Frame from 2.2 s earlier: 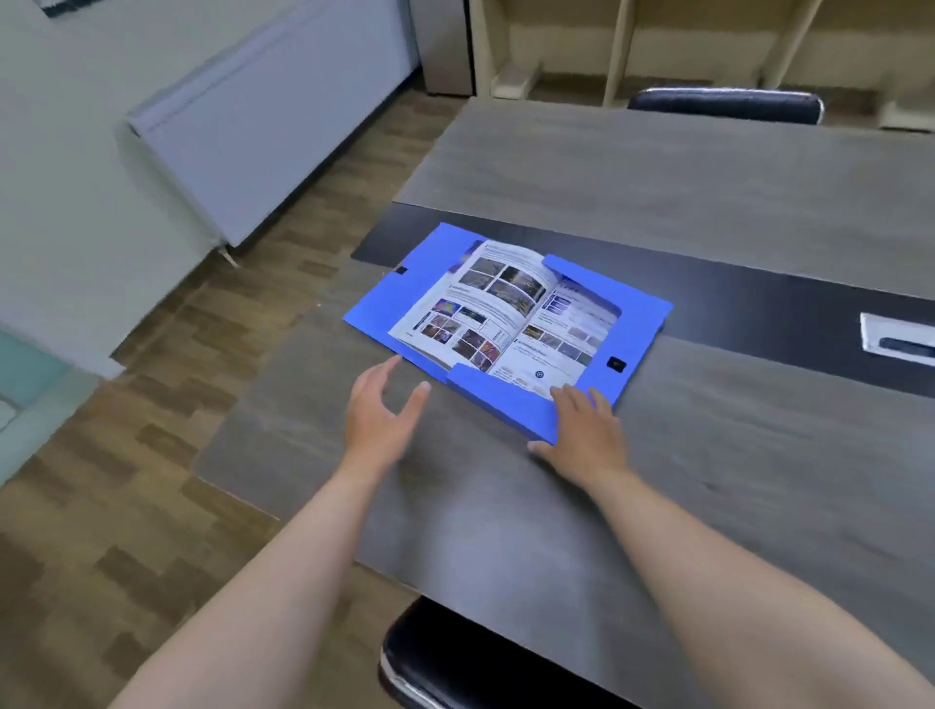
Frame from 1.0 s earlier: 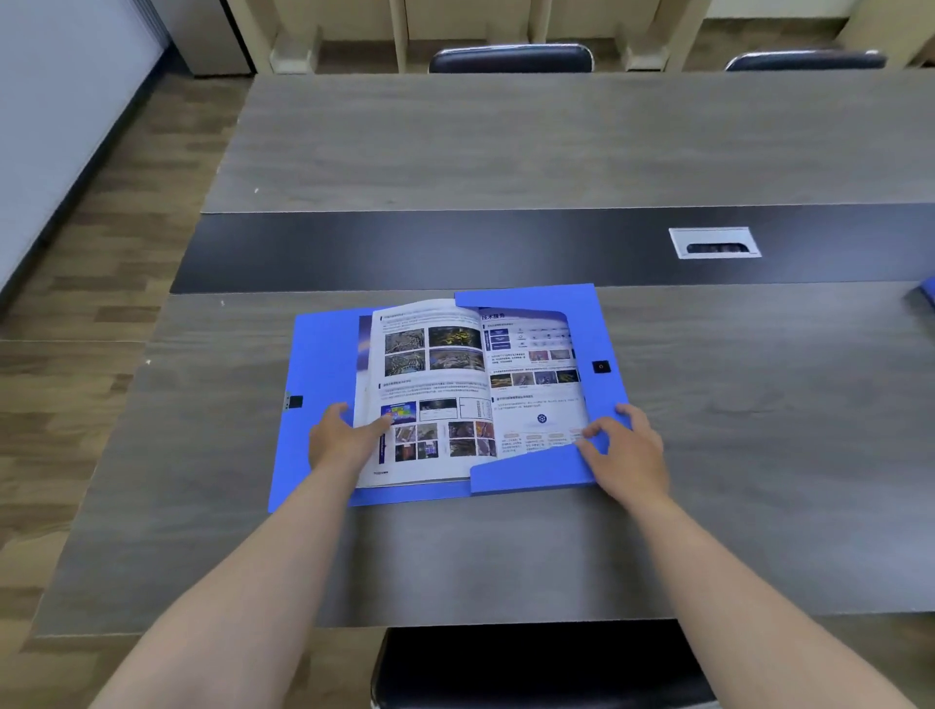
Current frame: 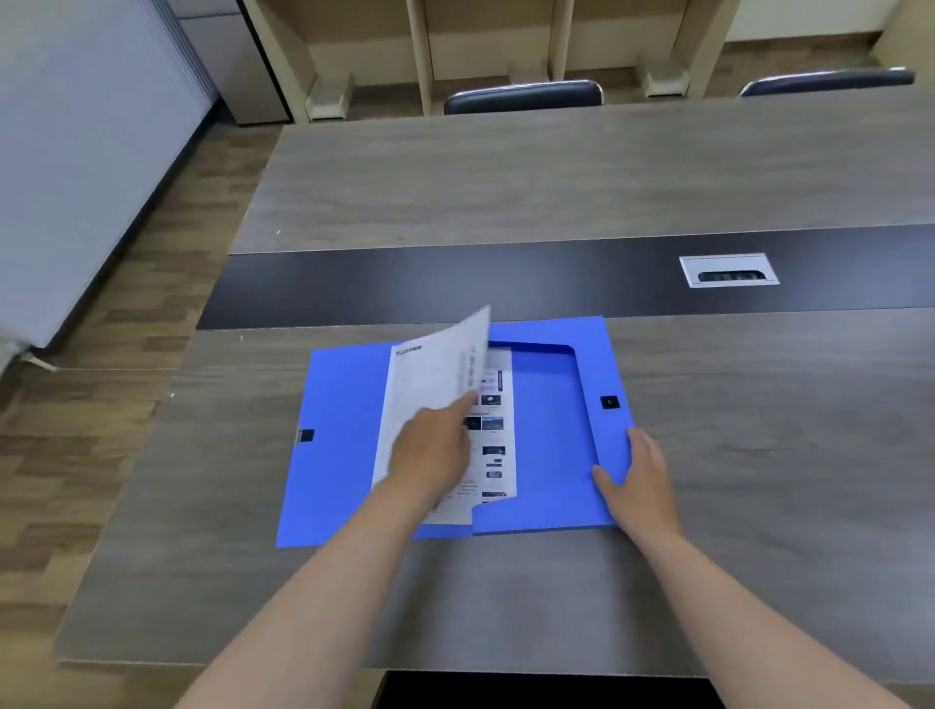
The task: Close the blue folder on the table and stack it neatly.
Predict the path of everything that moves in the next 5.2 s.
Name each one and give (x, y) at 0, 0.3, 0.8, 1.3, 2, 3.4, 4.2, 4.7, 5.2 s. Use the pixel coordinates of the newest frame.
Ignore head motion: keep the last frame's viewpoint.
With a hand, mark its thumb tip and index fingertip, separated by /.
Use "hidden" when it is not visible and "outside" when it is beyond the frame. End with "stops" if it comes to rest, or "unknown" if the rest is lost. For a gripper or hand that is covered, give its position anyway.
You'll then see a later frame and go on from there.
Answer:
blue box folder with white label: (511, 431) (522, 430) (522, 434) (509, 435) (503, 434) (481, 432) (556, 426) stops
white illustrated booklet: (443, 421) (443, 423) (451, 429) (406, 430) (524, 425) (535, 421) hidden hidden hidden
left hand: (451, 424)/(470, 388) (516, 460)/(502, 458) (450, 492)/(391, 422) (400, 489)/(331, 420) (494, 475)/(456, 416) (348, 432)/(370, 369) (642, 460)/(620, 416) (653, 451)/(614, 409) (508, 439)/(452, 419)
right hand: (598, 467)/(631, 431) (597, 468)/(632, 433) (598, 468)/(633, 433) (598, 470)/(634, 433) (597, 469)/(633, 433) (595, 469)/(631, 433) (670, 435)/(634, 434) (648, 434)/(646, 430) (605, 436)/(637, 423)

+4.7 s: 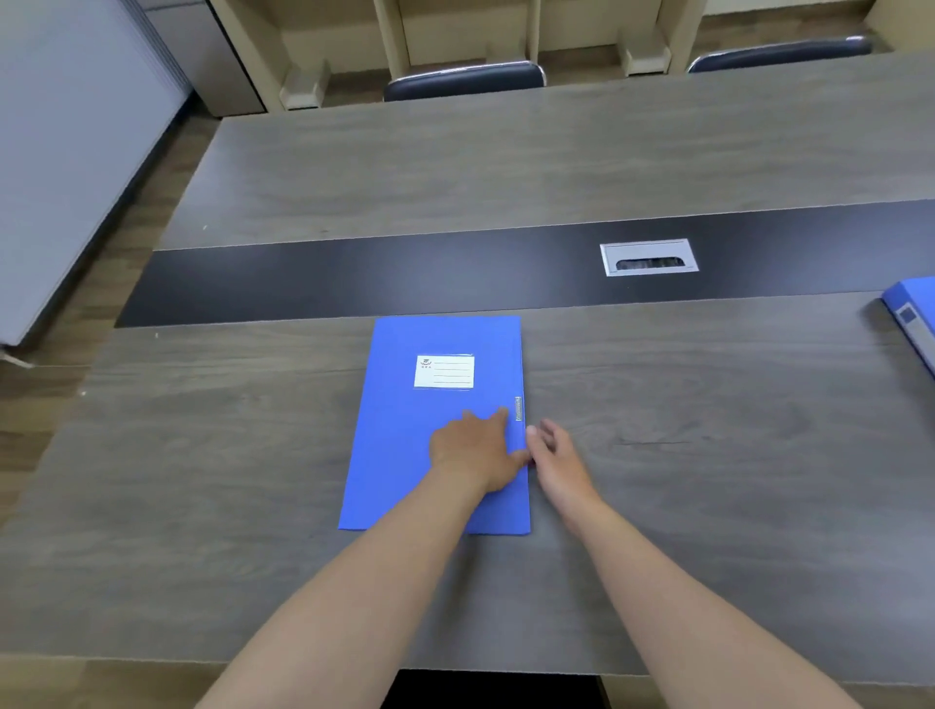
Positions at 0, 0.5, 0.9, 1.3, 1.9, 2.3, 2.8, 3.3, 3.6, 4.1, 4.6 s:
blue box folder with white label: (441, 421) (442, 421) (438, 419) (520, 453) outside outside outside outside outside outside outside
left hand: (528, 446)/(501, 403) (393, 435)/(347, 415) (396, 434)/(377, 406) (466, 456)/(435, 392) outside/(933, 588) outside outside outside outside outside outside
right hand: (529, 429)/(539, 424) (488, 431)/(531, 417) (473, 446)/(514, 424) (563, 512)/(636, 489) outside outside outside outside outside outside outside

